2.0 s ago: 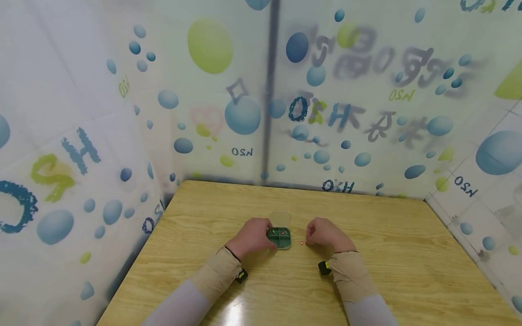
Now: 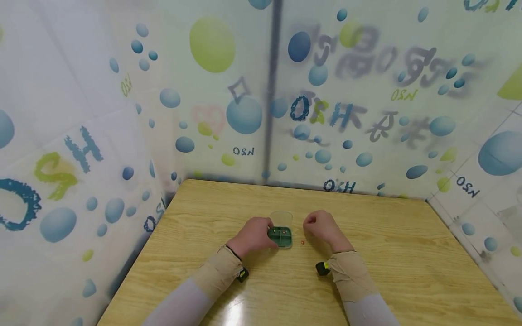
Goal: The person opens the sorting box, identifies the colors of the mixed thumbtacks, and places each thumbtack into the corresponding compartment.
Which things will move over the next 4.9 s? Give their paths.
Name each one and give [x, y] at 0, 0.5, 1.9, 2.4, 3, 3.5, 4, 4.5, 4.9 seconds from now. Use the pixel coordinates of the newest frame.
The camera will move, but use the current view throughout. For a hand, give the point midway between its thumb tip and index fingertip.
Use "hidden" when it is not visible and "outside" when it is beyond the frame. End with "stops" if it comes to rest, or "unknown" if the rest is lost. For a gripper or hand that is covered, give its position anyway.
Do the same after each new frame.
green thumbtack: hidden [302, 224] [312, 212] [320, 208] [324, 207] [306, 214] [292, 221] [284, 227] hidden
right hand: [301, 227] [296, 221] [311, 210] [317, 211] [322, 209] [303, 213] [287, 220] [279, 226] [278, 233]

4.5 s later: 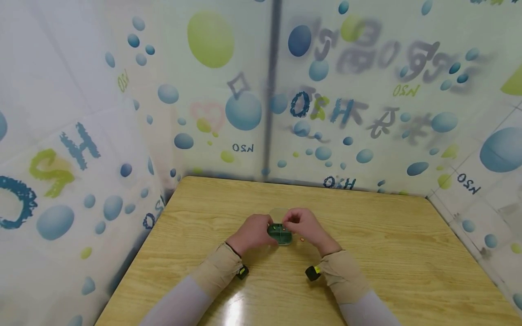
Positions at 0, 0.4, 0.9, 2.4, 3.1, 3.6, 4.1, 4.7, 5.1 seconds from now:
right hand: [279, 224] [278, 230] [275, 233] [283, 229] [292, 234] [296, 239] stops

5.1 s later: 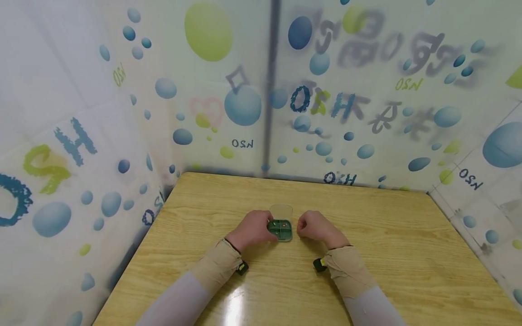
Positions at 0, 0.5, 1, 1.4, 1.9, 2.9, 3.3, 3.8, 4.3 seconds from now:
pink thumbtack: hidden hidden [297, 231] [302, 219] [309, 213] [324, 203] [330, 202] [329, 201] [323, 200]
right hand: [296, 233] [292, 233] [292, 229] [297, 217] [303, 207] [320, 203] [325, 205] [326, 205] [319, 201]

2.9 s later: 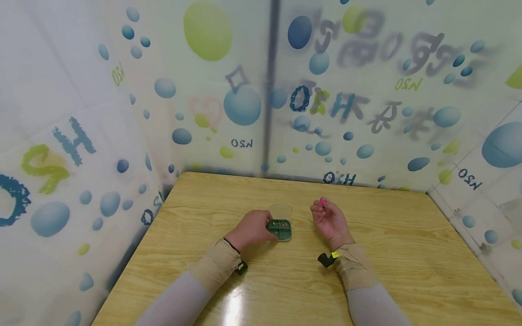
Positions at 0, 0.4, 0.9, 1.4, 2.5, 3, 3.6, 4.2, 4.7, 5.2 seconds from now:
pink thumbtack: [323, 203] [329, 202] [328, 201] [323, 200] [291, 225] [286, 228] [283, 230] hidden hidden hidden
left hand: [271, 233] [271, 233] [270, 233] [271, 232] [270, 233] [270, 233] [270, 232] [270, 232] [270, 231] [267, 222]
right hand: [319, 203] [325, 205] [326, 205] [318, 201] [288, 226] [284, 230] [280, 230] [282, 228] [288, 225] [285, 217]

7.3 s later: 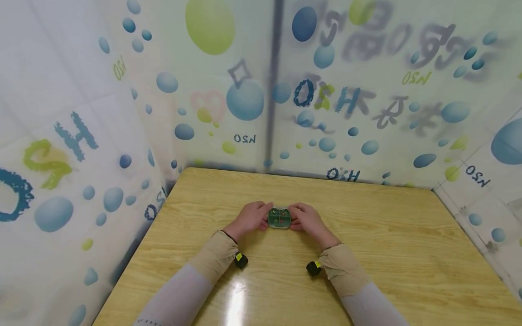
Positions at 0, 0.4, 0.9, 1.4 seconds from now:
right hand: [285, 208] [282, 214] [282, 218] [282, 219]

